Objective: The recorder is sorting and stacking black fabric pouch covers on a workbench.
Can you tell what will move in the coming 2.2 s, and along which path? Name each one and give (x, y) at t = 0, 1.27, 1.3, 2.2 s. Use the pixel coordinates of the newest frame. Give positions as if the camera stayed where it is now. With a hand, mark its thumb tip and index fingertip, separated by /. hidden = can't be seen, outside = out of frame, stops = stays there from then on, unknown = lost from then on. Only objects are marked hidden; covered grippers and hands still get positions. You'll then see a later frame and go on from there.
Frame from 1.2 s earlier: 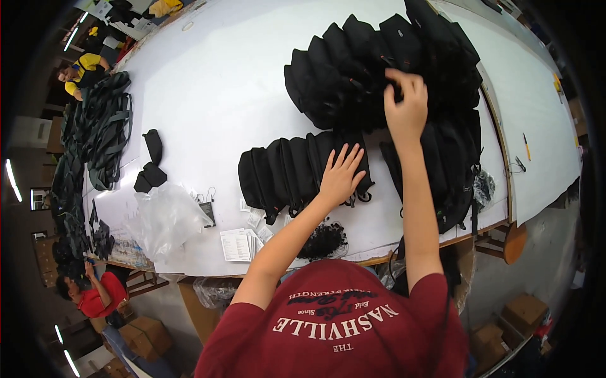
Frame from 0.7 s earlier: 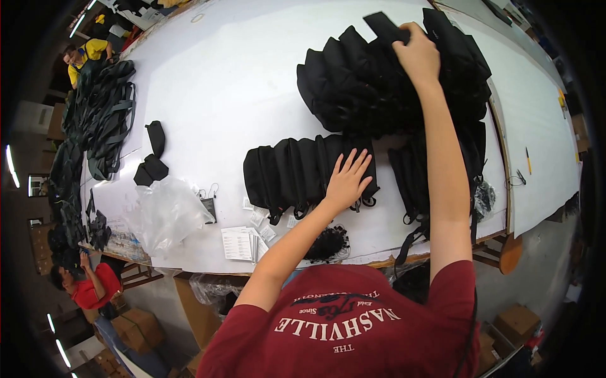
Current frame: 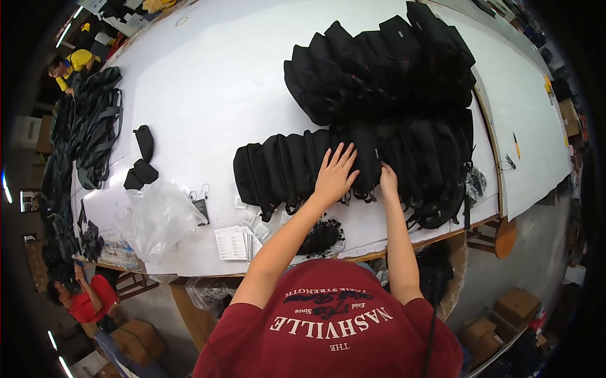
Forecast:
left hand: (357, 173)/(355, 150) (265, 165)/(260, 165) (265, 164)/(260, 164) (289, 163)/(247, 150)
right hand: (383, 166)/(377, 159) (372, 159)/(374, 149) (372, 159)/(374, 149) (362, 162)/(374, 153)

